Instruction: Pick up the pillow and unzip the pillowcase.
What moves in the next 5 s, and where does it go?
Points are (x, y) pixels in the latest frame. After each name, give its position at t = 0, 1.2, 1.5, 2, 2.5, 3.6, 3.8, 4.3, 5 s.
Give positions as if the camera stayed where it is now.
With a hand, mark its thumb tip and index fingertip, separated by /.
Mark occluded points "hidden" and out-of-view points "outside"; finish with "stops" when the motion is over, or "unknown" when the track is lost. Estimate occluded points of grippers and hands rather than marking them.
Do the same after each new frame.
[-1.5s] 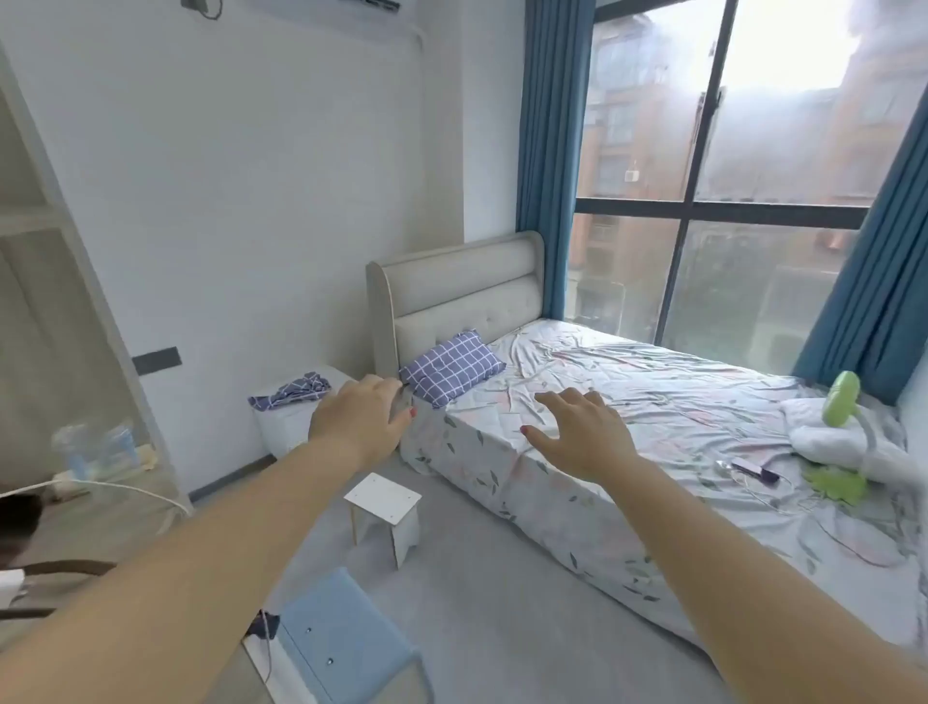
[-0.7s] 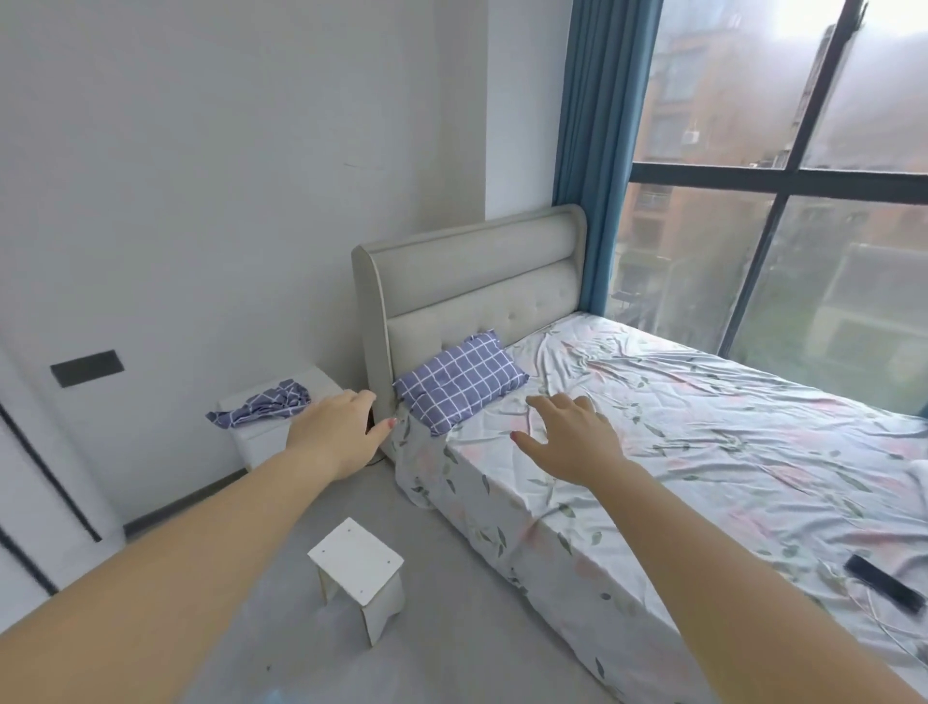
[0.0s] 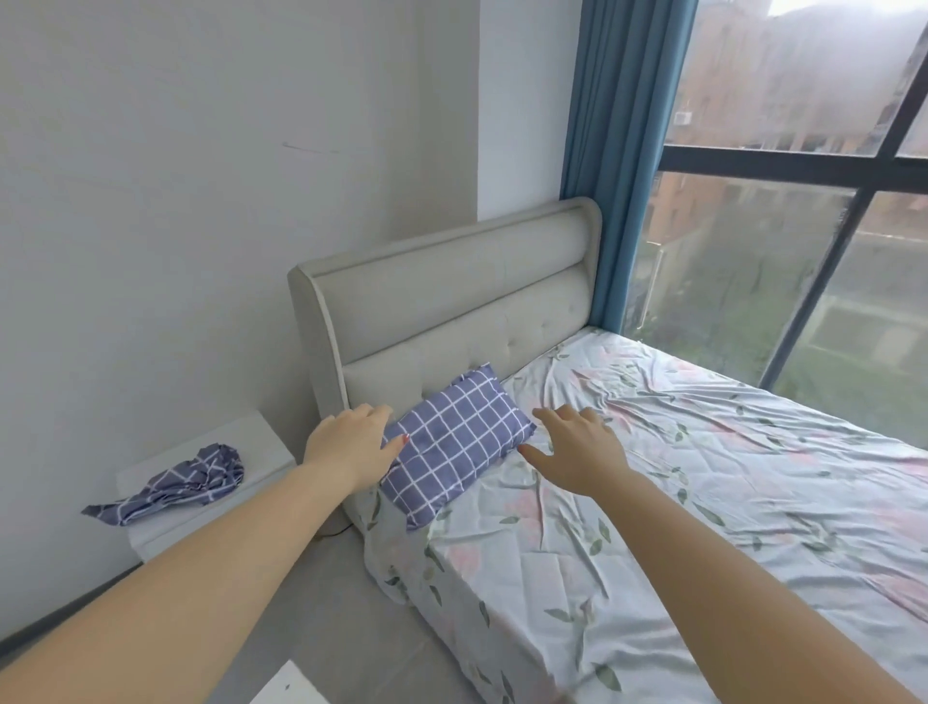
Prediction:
blue checked pillow: (454, 443) (454, 443) (454, 443) (439, 457) (428, 458) (468, 533) (491, 535) (501, 541) (465, 535)
left hand: (408, 429)/(391, 413) (437, 366)/(435, 362) (426, 423)/(419, 405) (442, 430)/(425, 419) (454, 431)/(440, 413) (426, 483)/(431, 511) (450, 490)/(457, 501) (482, 498)/(476, 513) (445, 474)/(451, 473)
right hand: (520, 442)/(536, 411) (467, 380)/(487, 383) (460, 438)/(479, 442) (459, 453)/(478, 455) (458, 443)/(457, 444) (508, 520)/(537, 546) (527, 549)/(538, 560) (521, 534)/(551, 553) (499, 528)/(511, 551)

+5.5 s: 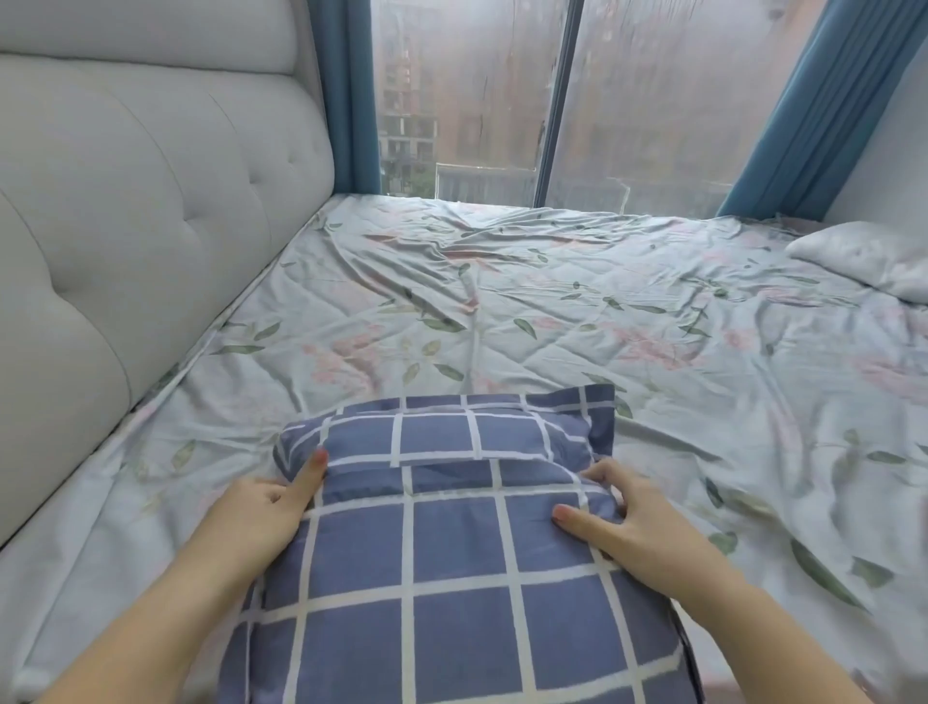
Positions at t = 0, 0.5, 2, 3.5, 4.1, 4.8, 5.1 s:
blue checked pillow: (457, 559) (462, 545) (472, 545) (485, 555) (481, 562) (485, 563) (484, 572)
left hand: (327, 439)/(303, 524) (458, 467)/(446, 479) (576, 504)/(564, 477) (552, 519)/(547, 501) (544, 514)/(541, 506) (540, 538)/(551, 529) (539, 527)/(497, 550)
right hand: (559, 507)/(568, 492) (496, 476)/(504, 481) (594, 497)/(584, 468) (571, 505)/(582, 500) (575, 524)/(573, 504) (589, 530)/(586, 523) (621, 543)/(593, 546)

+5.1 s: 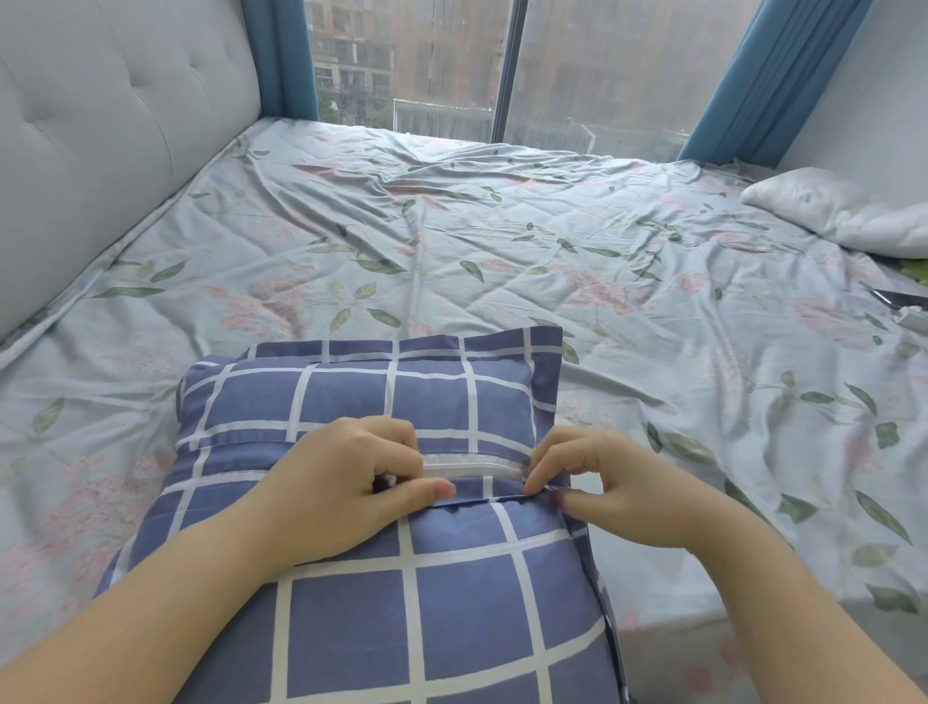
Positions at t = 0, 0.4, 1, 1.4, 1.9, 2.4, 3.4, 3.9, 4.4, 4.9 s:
blue checked pillow: (399, 534) (391, 542) (362, 550) (331, 550) (322, 535) (316, 536) (298, 536) (311, 529) (333, 530) (305, 524)
left hand: (453, 485)/(412, 511) (398, 484)/(348, 528) (258, 445)/(277, 483) (227, 470)/(241, 456) (172, 518)/(169, 503) (145, 436)/(158, 490) (155, 458)/(123, 467) (151, 444)/(141, 466) (176, 486)/(171, 493) (130, 443)/(119, 460)
right hand: (554, 494)/(522, 500) (584, 483)/(527, 512) (421, 473)/(406, 473) (330, 495)/(324, 464) (254, 488)/(239, 489) (236, 500)/(223, 500) (238, 487)/(224, 436) (277, 478)/(260, 443) (279, 484)/(269, 449) (288, 467)/(264, 442)

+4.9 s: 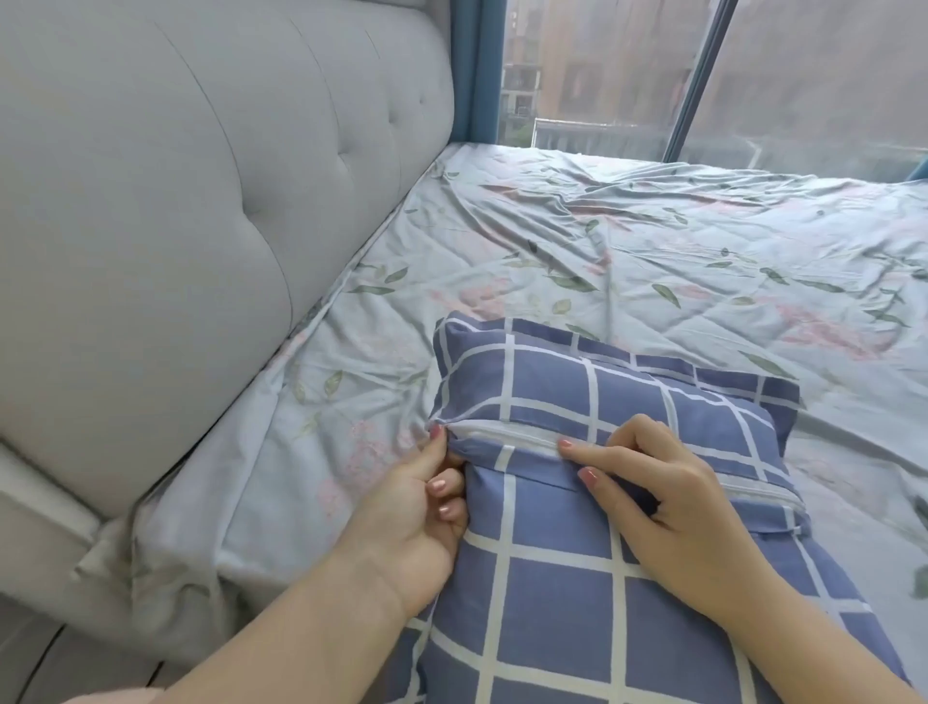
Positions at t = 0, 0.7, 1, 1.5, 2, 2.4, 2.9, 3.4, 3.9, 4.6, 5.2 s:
blue checked pillow: (602, 523) (611, 491) (604, 489) (592, 523) (636, 538) (625, 519) (646, 519) (674, 507) (744, 491) (769, 495) (732, 479)
left hand: (447, 419)/(449, 432) (498, 416)/(512, 435) (509, 424)/(511, 456) (443, 429)/(450, 448) (650, 471)/(654, 454) (754, 524)/(756, 506) (754, 497)/(743, 508) (831, 487)/(865, 473) (906, 462)/(908, 461) outside/(892, 451) (817, 452)/(772, 447)
right hand: (588, 467)/(556, 439) (522, 420)/(536, 447) (536, 411)/(543, 440) (626, 463)/(617, 437) (793, 500)/(781, 474) (803, 508)/(787, 523) (785, 467)/(771, 494) (859, 482)/(883, 486) outside (912, 491)/(904, 439) (844, 460)/(812, 396)

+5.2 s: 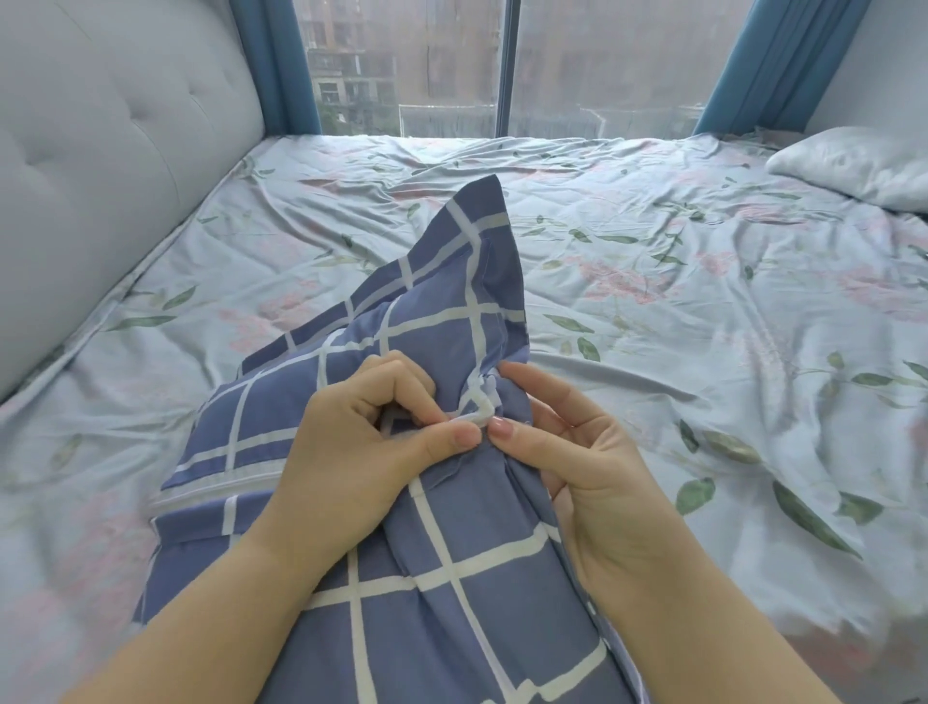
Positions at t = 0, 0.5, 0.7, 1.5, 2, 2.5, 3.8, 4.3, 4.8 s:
blue checked pillow: (399, 486) (370, 499) (372, 502) (364, 500) (364, 499) (360, 501) (369, 514) (389, 517) (371, 529)
left hand: (482, 433)/(445, 438) (447, 409)/(421, 427) (449, 406)/(428, 430) (436, 403)/(421, 410) (449, 399)/(464, 362) (452, 388)/(463, 395) (397, 408)/(405, 452) (384, 416)/(378, 451) (358, 419)/(358, 458)
right hand: (495, 438)/(483, 372) (452, 440)/(460, 368) (471, 403)/(472, 370) (476, 403)/(471, 359) (483, 400)/(483, 358) (470, 405)/(474, 367) (421, 446)/(417, 394) (447, 441)/(444, 441) (360, 463)/(369, 423)

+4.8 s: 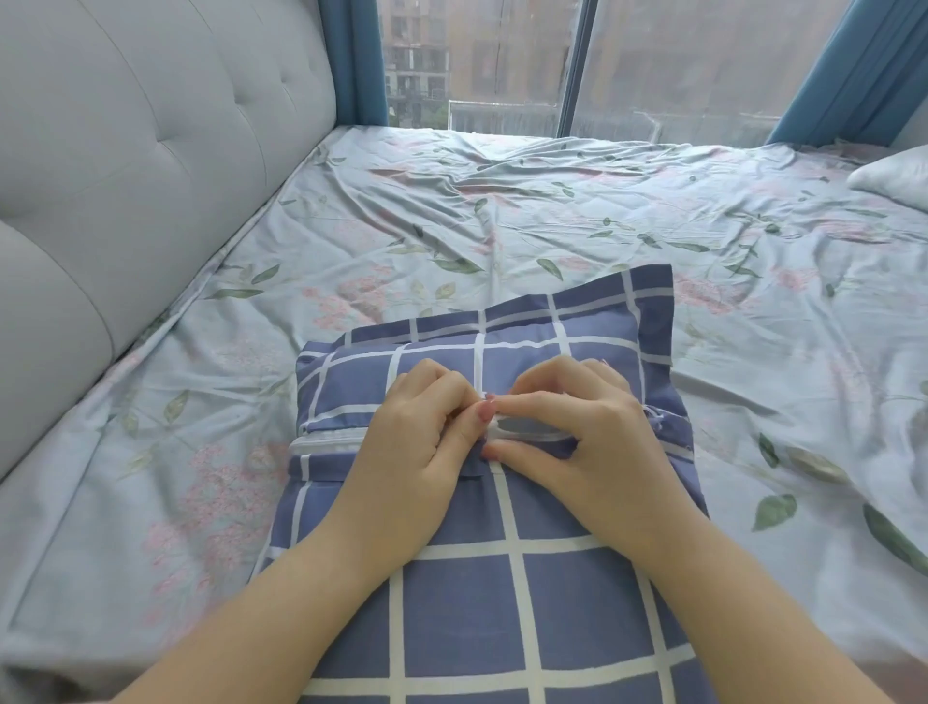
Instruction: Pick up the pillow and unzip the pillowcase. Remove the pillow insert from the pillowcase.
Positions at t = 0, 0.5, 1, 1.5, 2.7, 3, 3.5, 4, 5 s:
blue checked pillow: (490, 501) (485, 508) (476, 508) (457, 511) (436, 493) (428, 513) (450, 519) (459, 494) (454, 493)
left hand: (482, 397)/(477, 434) (435, 398)/(425, 438) (412, 394)/(404, 437) (346, 397)/(336, 441) (282, 408)/(269, 450) (256, 363)/(278, 392) (350, 372)/(402, 366) (403, 382)/(404, 397) (382, 362)/(403, 395)
right hand: (485, 438)/(484, 403) (511, 427)/(506, 429) (407, 437)/(411, 405) (449, 429)/(446, 430) (352, 423)/(354, 428) (407, 386)/(403, 395) (598, 345)/(543, 361) (516, 396)/(511, 371) (498, 369)/(501, 408)

